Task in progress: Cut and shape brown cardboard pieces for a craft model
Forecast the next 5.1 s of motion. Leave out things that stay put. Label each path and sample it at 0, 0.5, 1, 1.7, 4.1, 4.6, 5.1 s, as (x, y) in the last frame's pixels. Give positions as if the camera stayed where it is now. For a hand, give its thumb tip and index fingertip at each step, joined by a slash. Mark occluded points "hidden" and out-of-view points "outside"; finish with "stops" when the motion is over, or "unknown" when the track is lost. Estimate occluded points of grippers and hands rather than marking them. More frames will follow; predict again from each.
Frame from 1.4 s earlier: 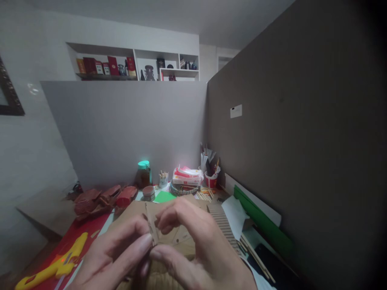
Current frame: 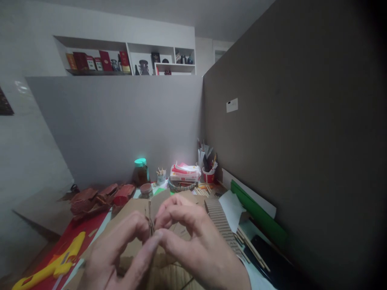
cardboard strip with smooth backing: (151, 222) (151, 221) (153, 224) (155, 225) (142, 212) (153, 207) (150, 216)
right hand: (157, 236)/(162, 242) (159, 234)/(164, 241) (151, 229)/(166, 244) (157, 233)/(169, 237) (157, 229)/(150, 229) (166, 225)/(157, 237) (165, 232)/(165, 243)

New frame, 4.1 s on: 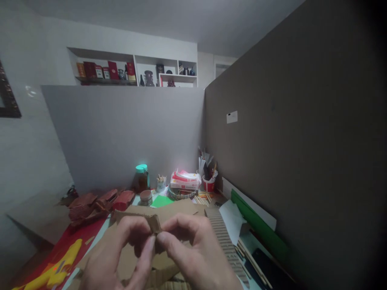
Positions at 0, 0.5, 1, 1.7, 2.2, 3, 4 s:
cardboard strip with smooth backing: (145, 219) (155, 214) (152, 223) (160, 238) (161, 246) (160, 234) (156, 233)
right hand: (160, 237)/(153, 237) (169, 233)/(158, 245) (167, 241)/(166, 251) (162, 239)/(167, 240) (162, 242)/(170, 246) (159, 241)/(166, 250) (162, 222)/(167, 238)

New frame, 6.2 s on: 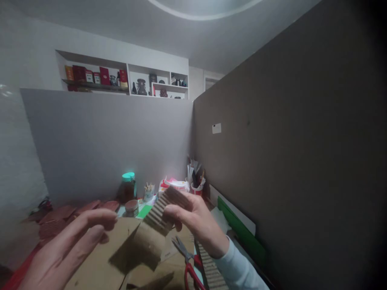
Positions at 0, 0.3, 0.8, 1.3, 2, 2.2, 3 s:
cardboard strip with smooth backing: (152, 230) (153, 244) (138, 234) (130, 229) (129, 223) (139, 227) (145, 223)
right hand: (163, 205)/(168, 212) (151, 221)/(155, 228) (150, 228)/(156, 228) (142, 242)/(153, 222) (135, 243)/(147, 231) (129, 255)/(134, 266) (153, 239)/(152, 247)

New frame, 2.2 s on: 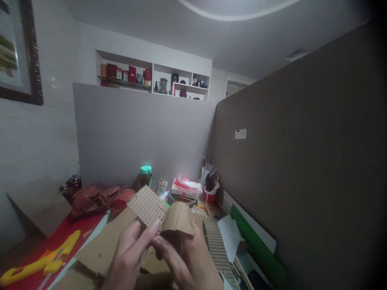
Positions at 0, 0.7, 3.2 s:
cardboard strip with smooth backing: (163, 217) (169, 215) (119, 255)
left hand: (163, 218)/(164, 217) (168, 226)/(164, 248) (139, 196)/(135, 204)
right hand: (154, 241)/(158, 252) (175, 232)/(172, 239) outside

